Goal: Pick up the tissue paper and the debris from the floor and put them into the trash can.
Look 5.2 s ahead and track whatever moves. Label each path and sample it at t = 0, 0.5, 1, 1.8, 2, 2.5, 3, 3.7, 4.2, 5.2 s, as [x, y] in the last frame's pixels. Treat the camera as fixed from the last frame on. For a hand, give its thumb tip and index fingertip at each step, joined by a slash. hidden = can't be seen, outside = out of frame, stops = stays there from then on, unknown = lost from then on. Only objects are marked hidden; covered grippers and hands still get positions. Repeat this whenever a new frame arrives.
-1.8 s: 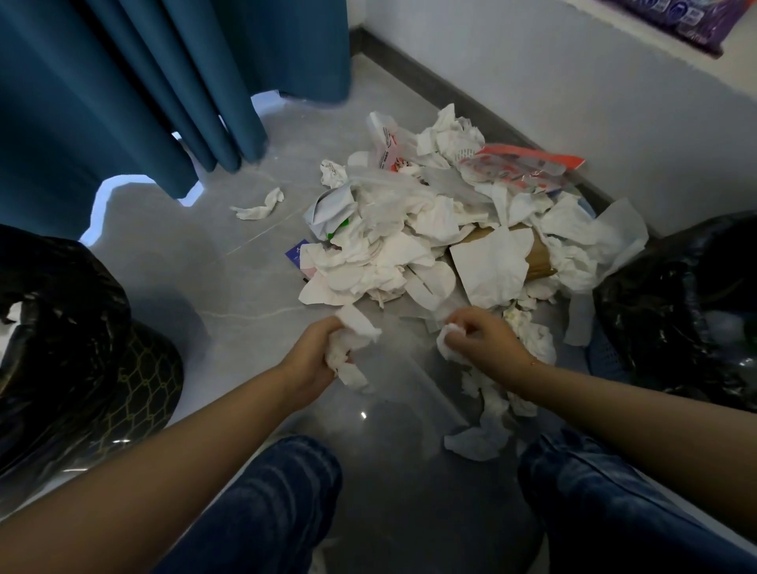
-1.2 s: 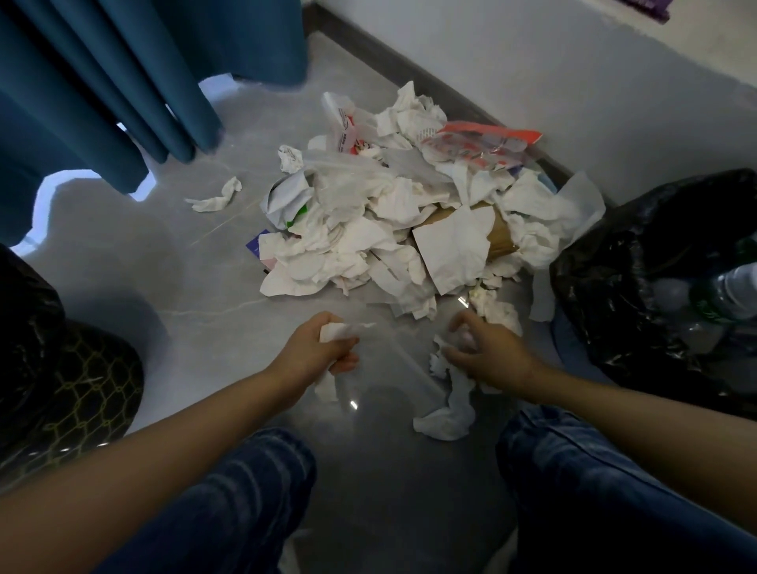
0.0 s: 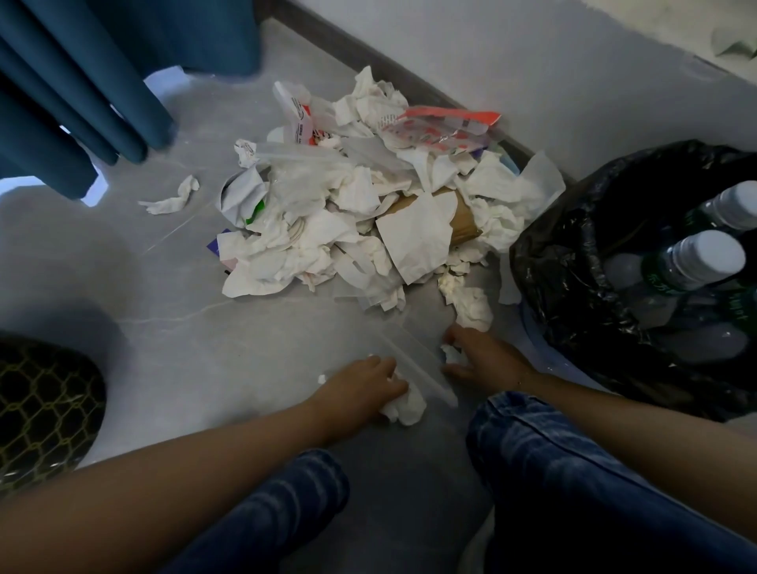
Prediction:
crumpled white tissue wad: [400, 396] [366, 371] [348, 354] [330, 337] [322, 339] [330, 338] [316, 303] [25, 290] outside outside
crumpled white tissue bunch: [454, 353] [451, 310] [461, 330] [430, 297] [429, 299] [508, 259] [453, 256] [106, 148] outside outside
flat white tissue sheet: [418, 234] [418, 234] [418, 234] [418, 234] [418, 234] [418, 234] [404, 236] [354, 254] stops
left hand: [388, 402]/[404, 377] [363, 389]/[365, 366] [351, 362]/[359, 334] [333, 345]/[339, 319] [325, 346]/[331, 322] [338, 345]/[345, 321] [324, 302]/[333, 286] [22, 251]/[52, 231] outside outside
right hand: [440, 363]/[447, 346] [438, 314]/[447, 305] [459, 330]/[454, 324] [426, 307]/[426, 271] [425, 307]/[427, 285] [491, 258]/[501, 249] [436, 258]/[446, 251] [16, 194]/[13, 150] outside outside

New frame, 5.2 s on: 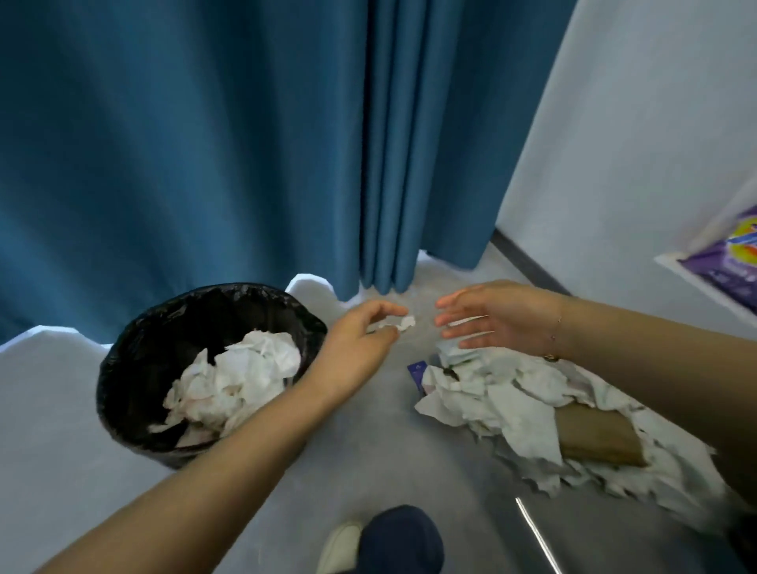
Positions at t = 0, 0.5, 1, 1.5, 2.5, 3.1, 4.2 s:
white paper bag with QR code: hidden hidden [467, 341] [446, 291] [531, 296] [538, 328] [540, 381]
left hand: [391, 328]/[408, 311] [489, 352]/[503, 331] [454, 333]/[446, 334] [424, 288]/[428, 295] [507, 323]/[497, 320] [522, 321]/[522, 330] [432, 412]/[427, 405]
right hand: [443, 308]/[434, 310] [527, 360]/[521, 359] [538, 367]/[530, 370] [510, 341]/[518, 313] [557, 292]/[566, 314] [562, 330]/[546, 330] [544, 377]/[552, 369]

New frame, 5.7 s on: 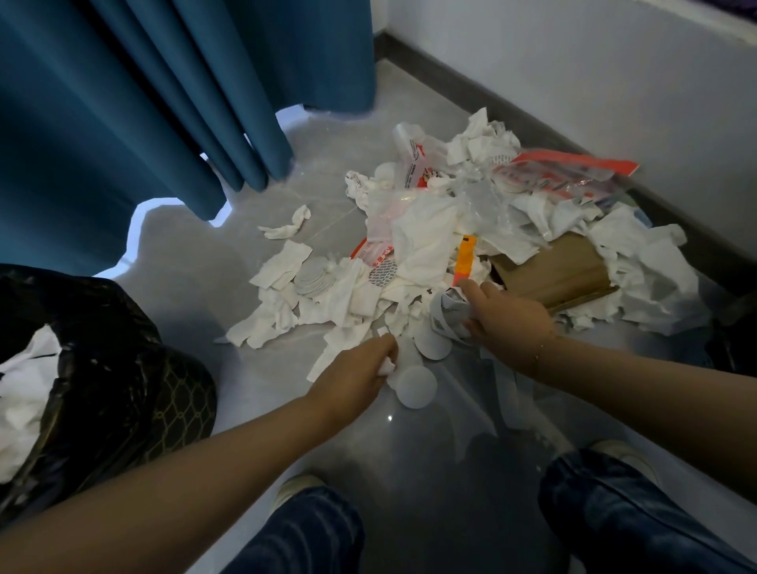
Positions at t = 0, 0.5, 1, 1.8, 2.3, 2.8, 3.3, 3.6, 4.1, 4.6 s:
white paper bag with QR code: [453, 315] [452, 317] [453, 317] [453, 318] [465, 306] [481, 306] [468, 298] [451, 323] stops
round white seal discs with tissue: [414, 385] [404, 371] [399, 372] [397, 364] [410, 361] [435, 351] [394, 302] [369, 252] [390, 269] [383, 275]
left hand: [393, 364]/[393, 363] [411, 375]/[397, 324] [400, 383]/[392, 344] [396, 371]/[386, 365] [403, 369]/[388, 369] [429, 358]/[423, 341] [395, 311]/[399, 308] [361, 256]/[360, 250] [403, 286]/[383, 275] [388, 292]/[381, 278]
right hand: [461, 311]/[456, 273] [462, 314]/[458, 275] [463, 313]/[458, 275] [464, 315]/[459, 275] [475, 304]/[472, 266] [491, 303]/[495, 260] [478, 298]/[474, 258] [463, 317]/[449, 278] [464, 318]/[454, 281] [464, 319]/[455, 279]

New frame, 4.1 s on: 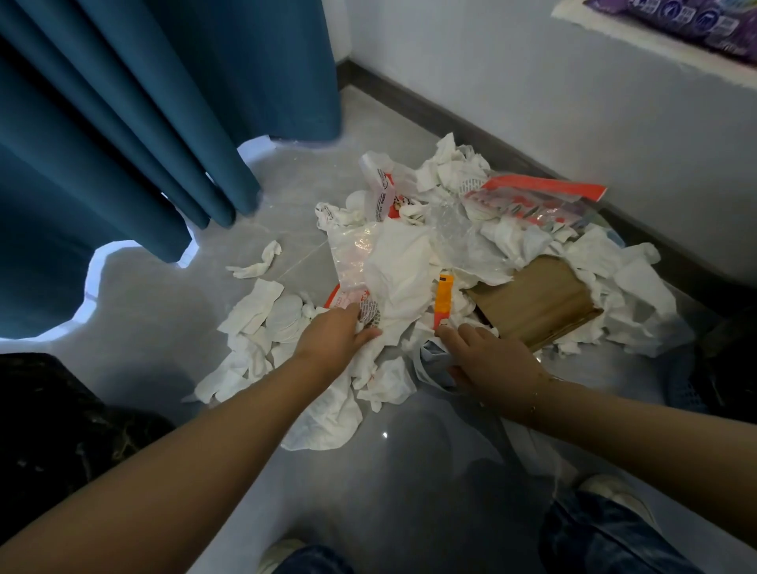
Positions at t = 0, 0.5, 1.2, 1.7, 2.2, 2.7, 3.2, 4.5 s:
white paper bag with QR code: [436, 361] [437, 361] [401, 330] outside outside outside outside hidden
round white seal discs with tissue: [363, 312] [357, 319] [280, 314] outside outside hidden hidden hidden
left hand: [380, 324]/[359, 312] [365, 332]/[358, 315] [269, 318]/[275, 328] outside outside outside outside [177, 332]/[203, 314]
right hand: [445, 356]/[432, 317] [444, 359]/[433, 316] [394, 321]/[391, 300] outside outside outside outside [283, 267]/[292, 272]

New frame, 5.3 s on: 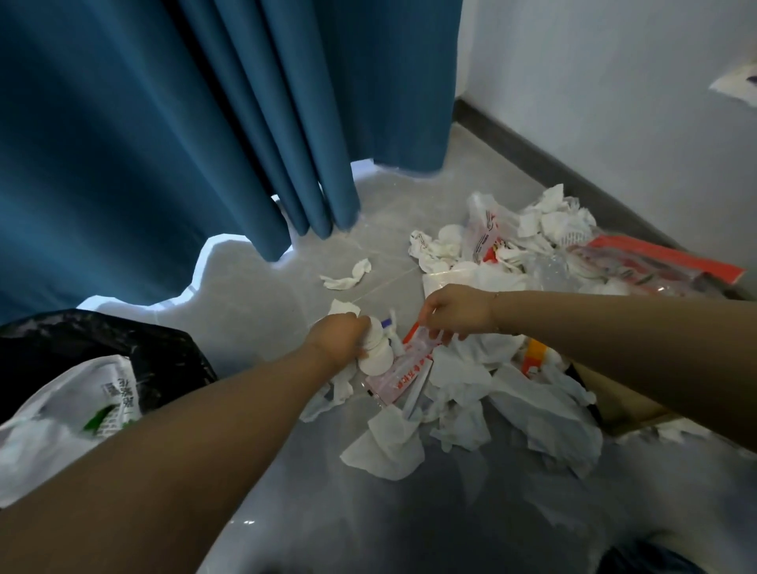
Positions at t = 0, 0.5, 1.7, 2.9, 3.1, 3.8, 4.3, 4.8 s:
round printed seal disc: [369, 333] [353, 315] [422, 321] [428, 347] [435, 341] [453, 363] [449, 357] [458, 351]
round white seal disc: [376, 359] [376, 359] [376, 359] [375, 367] [375, 368] [369, 359] [434, 358] hidden
clear pink wrapper with red print: [402, 369] [415, 357] [406, 381] stops
left hand: [364, 343]/[362, 324] [338, 306]/[339, 313] [377, 410]/[381, 364] [402, 357]/[417, 341] [372, 347]/[381, 314] [369, 367]/[369, 355] [417, 346]/[420, 344] [437, 342]/[442, 345]
right hand: [426, 320]/[423, 328] [433, 325]/[423, 320] [422, 315]/[433, 312] [433, 348]/[434, 348] [443, 345]/[446, 340] [461, 366]/[464, 364] [470, 356]/[464, 348] [474, 352]/[464, 347]

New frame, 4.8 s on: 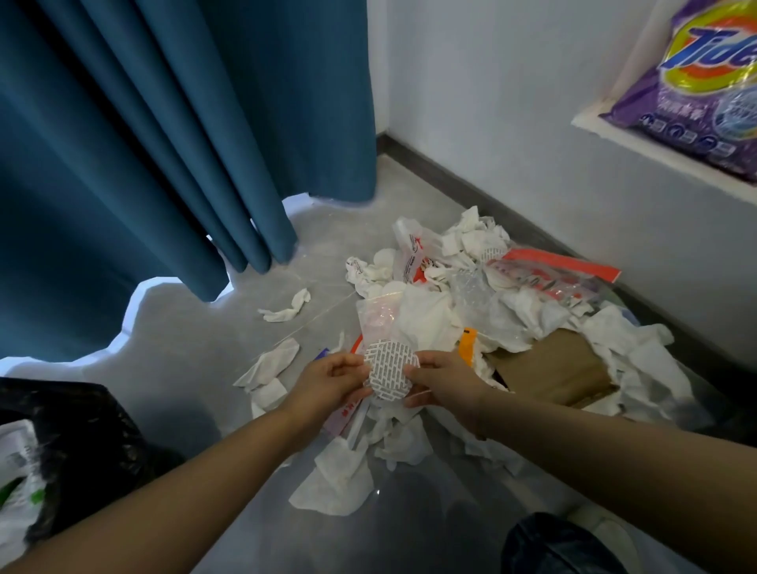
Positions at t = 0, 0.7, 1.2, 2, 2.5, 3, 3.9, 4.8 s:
round printed seal disc: [389, 369] [394, 335] [394, 339] [409, 356] [406, 363] [403, 333] [437, 325] [412, 323]
round printed seal disc: hidden hidden [510, 279] [500, 278] [509, 268] [459, 289] [443, 323] hidden
clear plastic bag with red strip: [552, 275] [555, 267] [553, 276] [616, 329] stops
left hand: [368, 364]/[374, 365] [384, 335]/[389, 332] [386, 340]/[391, 336] [402, 352]/[404, 353] [398, 363]/[400, 360] [397, 334]/[398, 333] [428, 327]/[433, 324] [406, 326]/[409, 323]
right hand: [404, 368]/[396, 365] [494, 270]/[503, 233] [551, 279]/[561, 280] [509, 294]/[509, 271] [530, 253]/[530, 261] [483, 282]/[473, 279] [539, 260]/[532, 255] [505, 285]/[516, 285]

